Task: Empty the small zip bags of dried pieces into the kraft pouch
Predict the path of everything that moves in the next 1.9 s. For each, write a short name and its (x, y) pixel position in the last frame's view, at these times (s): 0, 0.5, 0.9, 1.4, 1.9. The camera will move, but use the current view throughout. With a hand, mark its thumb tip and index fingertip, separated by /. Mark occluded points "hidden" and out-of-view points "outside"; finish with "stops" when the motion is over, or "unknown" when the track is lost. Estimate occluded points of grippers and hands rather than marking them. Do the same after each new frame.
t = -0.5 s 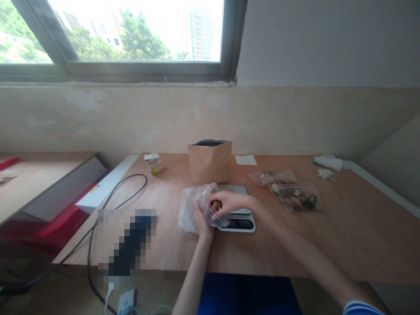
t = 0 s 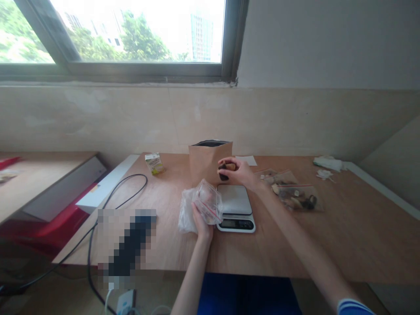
handful of brown and black dried pieces: (226, 170) (211, 141) (213, 146) hidden hidden
left hand: (195, 202)/(206, 194) (195, 202)/(202, 192) (194, 202)/(200, 192) (194, 201)/(197, 192) (196, 200)/(206, 193)
right hand: (218, 171)/(218, 163) (203, 145)/(204, 136) (206, 149)/(205, 144) (216, 145)/(210, 145) (215, 219)/(214, 220)

